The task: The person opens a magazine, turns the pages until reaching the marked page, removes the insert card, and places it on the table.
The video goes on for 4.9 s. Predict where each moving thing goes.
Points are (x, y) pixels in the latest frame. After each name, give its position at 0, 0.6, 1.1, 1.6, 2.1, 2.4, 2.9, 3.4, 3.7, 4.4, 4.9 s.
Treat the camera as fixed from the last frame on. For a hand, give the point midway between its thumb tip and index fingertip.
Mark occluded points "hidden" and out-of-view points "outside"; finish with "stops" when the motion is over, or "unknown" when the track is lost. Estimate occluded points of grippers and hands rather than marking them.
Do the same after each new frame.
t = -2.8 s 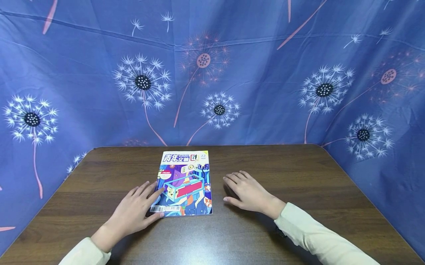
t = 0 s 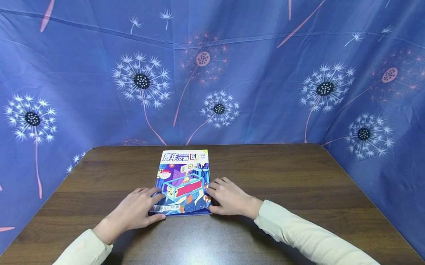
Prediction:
colorful magazine: (181, 182) (181, 182) (181, 182) (181, 183) (181, 183) (180, 182) (179, 182) (176, 182) (174, 181) (167, 180) (166, 179)
left hand: (168, 208) (169, 208) (168, 206) (166, 199) (163, 195) (160, 191) (155, 189) (156, 190) (155, 191) stops
right hand: (210, 202) (208, 197) (208, 192) (211, 188) (209, 200) (208, 204) stops

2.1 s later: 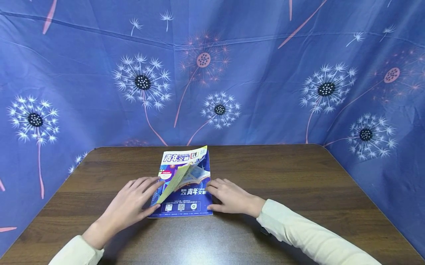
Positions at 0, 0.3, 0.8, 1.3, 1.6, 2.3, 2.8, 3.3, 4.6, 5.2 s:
colorful magazine: (181, 183) (181, 183) (179, 183) (177, 183) (174, 182) (168, 181) (166, 180) (165, 180) (158, 183) (158, 183)
left hand: (164, 196) (160, 192) (155, 190) (157, 191) (156, 192) (154, 193) (153, 192) (152, 193) (162, 208) (163, 208)
right hand: (209, 201) (208, 205) (208, 207) (208, 207) (208, 208) (208, 207) (208, 208) (210, 204) (208, 195) (206, 192)

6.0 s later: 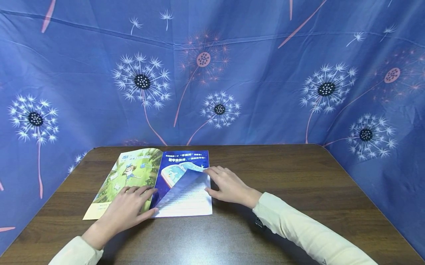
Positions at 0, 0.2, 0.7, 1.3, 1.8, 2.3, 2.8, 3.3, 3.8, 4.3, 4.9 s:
left hand: (159, 200) (158, 199) (156, 195) (154, 190) (159, 193) (160, 196) (159, 196) (159, 195) (155, 199) (156, 201) (162, 207)
right hand: (207, 182) (208, 183) (207, 195) (207, 204) (207, 206) (207, 207) (207, 206) (208, 207) (209, 206) (209, 203) (208, 198)

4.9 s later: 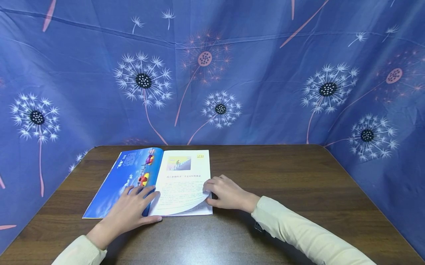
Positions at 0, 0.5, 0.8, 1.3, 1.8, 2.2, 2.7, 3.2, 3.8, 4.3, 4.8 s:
left hand: (163, 206) (163, 206) (163, 204) (162, 200) (160, 196) (157, 192) (160, 192) (160, 196) (160, 198) (159, 196) (158, 200)
right hand: (208, 197) (207, 196) (207, 193) (208, 184) (207, 190) (206, 200) (206, 204) (207, 206) (207, 206) (207, 206) (209, 203)

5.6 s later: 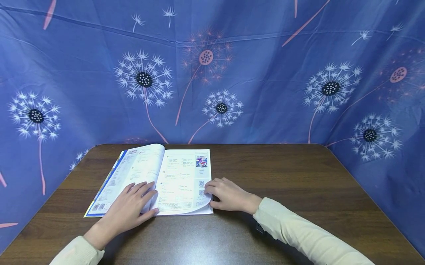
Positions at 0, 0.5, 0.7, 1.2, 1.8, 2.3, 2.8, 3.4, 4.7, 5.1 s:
left hand: (159, 203) (161, 206) (161, 206) (160, 204) (159, 200) (158, 197) (157, 192) (159, 192) (160, 196) (159, 197)
right hand: (210, 200) (208, 196) (208, 194) (208, 193) (210, 183) (207, 191) (207, 199) (207, 203) stops

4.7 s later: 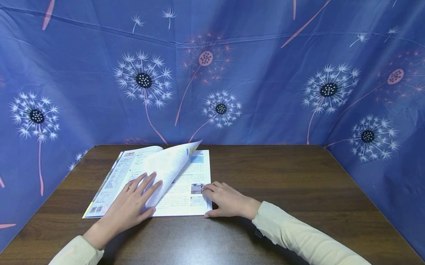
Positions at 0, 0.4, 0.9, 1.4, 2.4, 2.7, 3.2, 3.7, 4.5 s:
left hand: (159, 197) (159, 198) (157, 200) (156, 202) (163, 206) (163, 206) (161, 204) (160, 201) (159, 195)
right hand: (206, 207) (206, 207) (206, 207) (207, 205) (207, 198) (206, 196) (206, 194) (207, 187) (206, 190)

